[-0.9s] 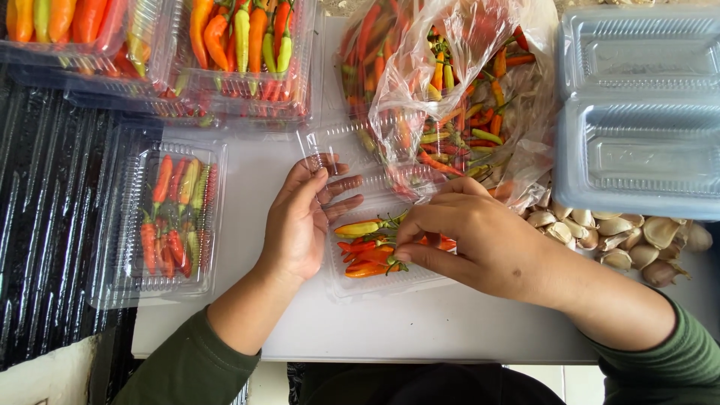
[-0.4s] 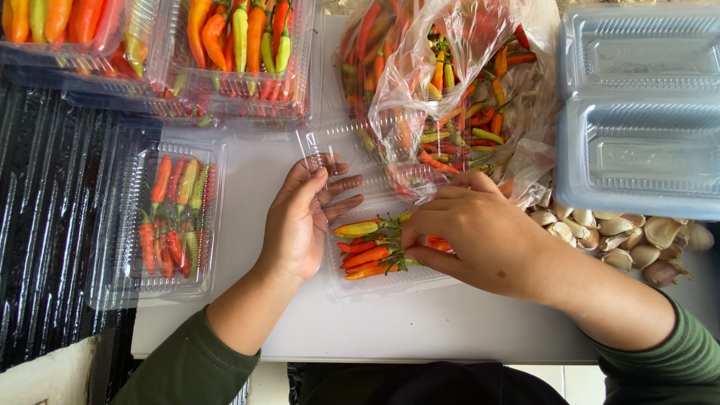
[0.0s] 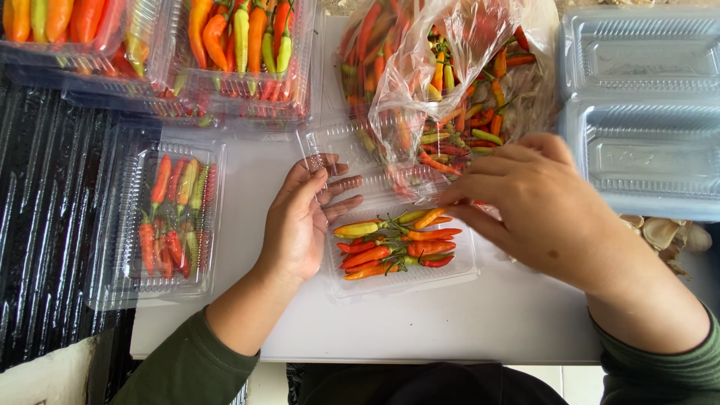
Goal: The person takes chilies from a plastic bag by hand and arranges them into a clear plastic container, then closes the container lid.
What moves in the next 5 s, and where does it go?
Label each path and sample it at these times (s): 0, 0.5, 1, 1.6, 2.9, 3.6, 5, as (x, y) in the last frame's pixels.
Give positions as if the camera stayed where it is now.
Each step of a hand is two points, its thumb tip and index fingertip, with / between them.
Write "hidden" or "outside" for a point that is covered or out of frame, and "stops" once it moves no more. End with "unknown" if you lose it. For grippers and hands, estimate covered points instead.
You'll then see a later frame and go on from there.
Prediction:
small orange chili: hidden hidden hidden (465, 119) (421, 209) stops
left hand: (323, 173)/(331, 164) (323, 175)/(329, 166) (321, 175)/(325, 165) (320, 174)/(326, 166) (321, 174)/(328, 164) (321, 174)/(324, 171) (321, 175)/(321, 175)
right hand: (447, 208)/(440, 201) (500, 156)/(474, 141) (471, 139)/(466, 138) (489, 143)/(477, 146) (461, 207)/(416, 209) (528, 140)/(507, 140) (573, 187)/(562, 178)

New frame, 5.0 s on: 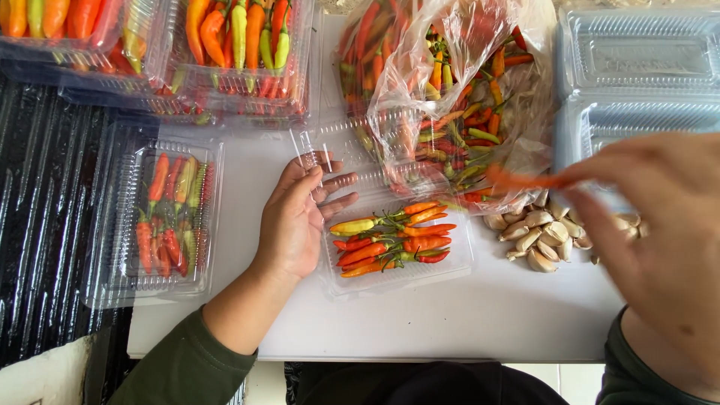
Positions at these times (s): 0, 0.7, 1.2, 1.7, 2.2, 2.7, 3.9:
clear plastic clamshell container: (393, 236) (392, 236) (387, 237) (391, 236) (396, 241) (393, 249) (323, 239)
slender orange chili: (521, 180) (429, 252) (429, 253) (430, 255) (430, 255) (427, 261) hidden
left hand: (320, 173)/(320, 173) (319, 172)/(325, 163) (319, 172)/(325, 164) (317, 176)/(324, 163) (324, 191)/(334, 170) (378, 266)/(383, 244) (322, 287)/(326, 279)
right hand: (571, 184)/(559, 175) (451, 243)/(448, 240) (365, 257)/(371, 242) (404, 197)/(402, 163) (485, 131)/(504, 71) (449, 210)/(444, 182) (338, 268)/(323, 237)

